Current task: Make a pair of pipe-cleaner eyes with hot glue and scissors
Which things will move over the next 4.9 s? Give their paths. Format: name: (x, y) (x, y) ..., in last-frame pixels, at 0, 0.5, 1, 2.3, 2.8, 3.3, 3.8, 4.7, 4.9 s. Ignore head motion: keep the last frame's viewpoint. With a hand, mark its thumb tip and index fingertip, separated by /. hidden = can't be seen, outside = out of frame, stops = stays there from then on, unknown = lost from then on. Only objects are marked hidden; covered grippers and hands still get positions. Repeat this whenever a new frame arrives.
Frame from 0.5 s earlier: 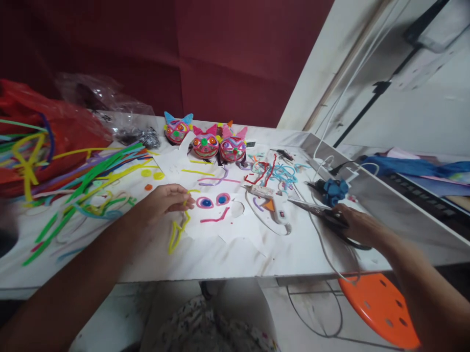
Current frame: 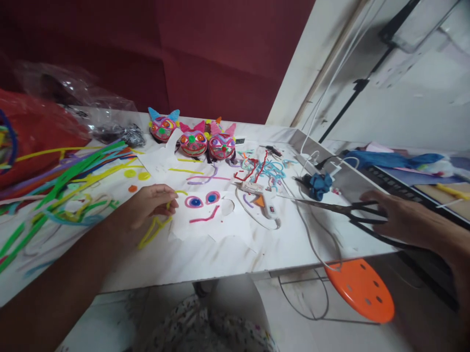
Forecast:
large black-handled scissors: (345, 210) (269, 242) (220, 242) (190, 207) (254, 215) (304, 217) (309, 211) (312, 207) (312, 207)
long yellow pipe cleaner: (155, 227) (151, 229) (147, 230) (140, 217) hidden hidden hidden (125, 212) (125, 212)
left hand: (180, 197)/(174, 200) (183, 201)/(176, 200) (181, 198)/(175, 202) (165, 189)/(160, 190) (151, 189)/(153, 191) (163, 174)/(169, 177) (178, 174)/(179, 178) (198, 193)/(194, 187) (199, 199)/(196, 192)
right hand: (371, 222)/(356, 201) (260, 251)/(251, 231) (216, 247)/(220, 234) (179, 215)/(188, 209) (244, 213)/(245, 206) (308, 220)/(304, 210) (316, 214)/(309, 202) (266, 199)/(256, 194) (212, 197)/(203, 191)

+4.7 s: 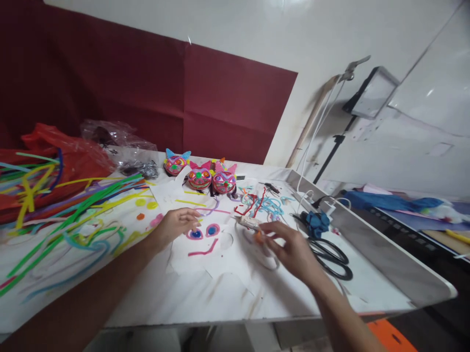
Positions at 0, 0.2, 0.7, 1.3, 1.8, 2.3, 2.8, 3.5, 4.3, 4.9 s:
left hand: (203, 224)/(200, 218) (204, 229)/(201, 223) (202, 232)/(202, 232) (197, 237)/(201, 239) (197, 236)/(200, 235) (197, 232)/(199, 229) (198, 230)/(198, 227) (197, 233)/(199, 230) (199, 235)/(201, 231) (198, 236)/(202, 238)
right hand: (265, 234)/(257, 229) (215, 228)/(208, 222) (206, 231)/(205, 235) (203, 234)/(203, 240) (204, 230)/(202, 236) (201, 235)/(197, 236) (204, 230)/(202, 237) (202, 233)/(200, 238) (205, 234)/(201, 241) (203, 237)/(201, 244)

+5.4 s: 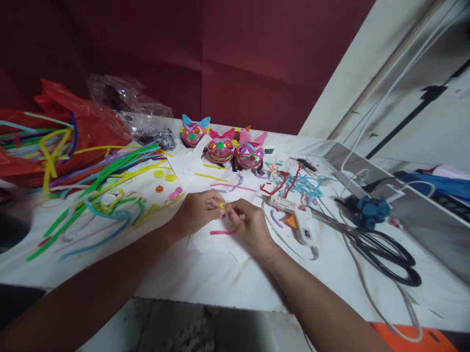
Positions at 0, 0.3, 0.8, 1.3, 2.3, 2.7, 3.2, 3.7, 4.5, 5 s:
short yellow pipe-cleaner piece: (222, 205) (222, 207) (215, 200) (214, 205) (211, 209) (212, 209) (211, 209) (213, 209) (212, 211) (213, 200)
left hand: (224, 212)/(224, 205) (223, 211)/(225, 205) (216, 203)/(218, 199) (208, 209)/(217, 207) (210, 208)/(211, 208) (208, 208)/(212, 208) (207, 207)/(211, 209) (206, 207)/(209, 209) (207, 207)/(210, 208) (210, 205)/(212, 206)
right hand: (229, 210)/(224, 213) (228, 210)/(222, 213) (236, 203)/(228, 201) (236, 208)/(228, 206) (234, 211)/(226, 211) (235, 213)/(226, 214) (232, 212)/(224, 213) (223, 204)/(217, 207) (217, 204)/(214, 207) (219, 198)/(218, 201)

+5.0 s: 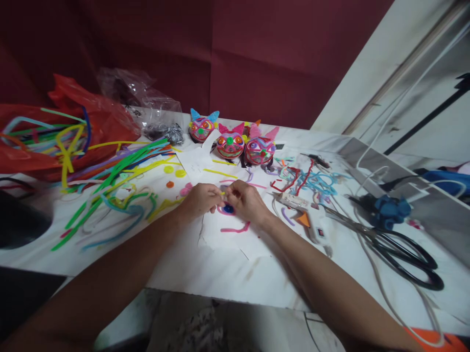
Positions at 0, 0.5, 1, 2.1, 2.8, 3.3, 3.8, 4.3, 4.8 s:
short yellow pipe-cleaner piece: (223, 196) (225, 203) (223, 205) (223, 204) hidden hidden hidden hidden (220, 205)
right hand: (230, 194)/(228, 197) (229, 198)/(229, 201) (226, 200)/(226, 202) (234, 204)/(224, 205) (229, 205)/(223, 204) (314, 163)/(302, 162) (309, 178)/(300, 176) (314, 178)/(302, 176) (302, 184)/(289, 181)

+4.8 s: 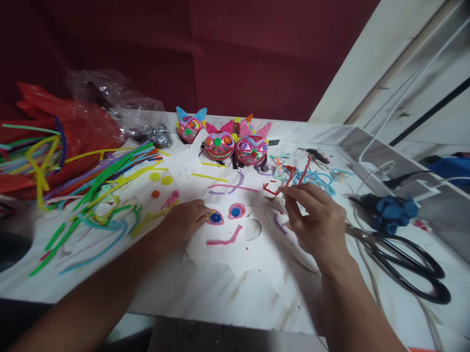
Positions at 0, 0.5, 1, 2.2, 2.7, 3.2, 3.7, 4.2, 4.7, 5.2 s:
white hot glue gun with orange trigger: (288, 208) (288, 208) (288, 208) (288, 208) (288, 208) (288, 208) (288, 208) (288, 208) (288, 208) (307, 227)
right hand: (290, 196)/(275, 193) (278, 201)/(265, 198) (275, 202)/(262, 199) (268, 206)/(256, 207) (294, 227)/(283, 230) (306, 241)/(293, 240) (309, 243)/(296, 242) (322, 228)/(308, 228) (303, 231)/(312, 218) (311, 225)/(319, 223)

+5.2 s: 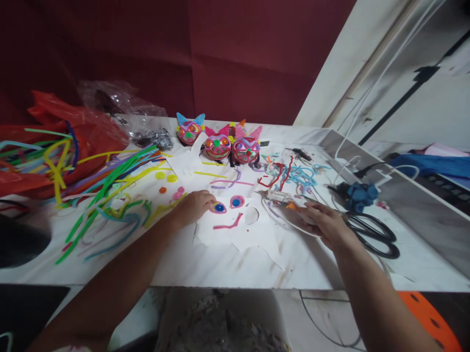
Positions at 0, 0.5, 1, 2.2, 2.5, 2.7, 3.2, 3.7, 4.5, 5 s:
white hot glue gun with orange trigger: (294, 203) (299, 201) (324, 185) (238, 197) (230, 200) (227, 200) (224, 200) stops
right hand: (298, 207)/(305, 206) (303, 211)/(303, 212) (316, 212)/(313, 204) (243, 215)/(258, 225) (239, 214)/(248, 225) (235, 216)/(253, 222) (233, 216)/(252, 222) (232, 215)/(255, 218) (234, 214)/(254, 217) (238, 212)/(252, 219)

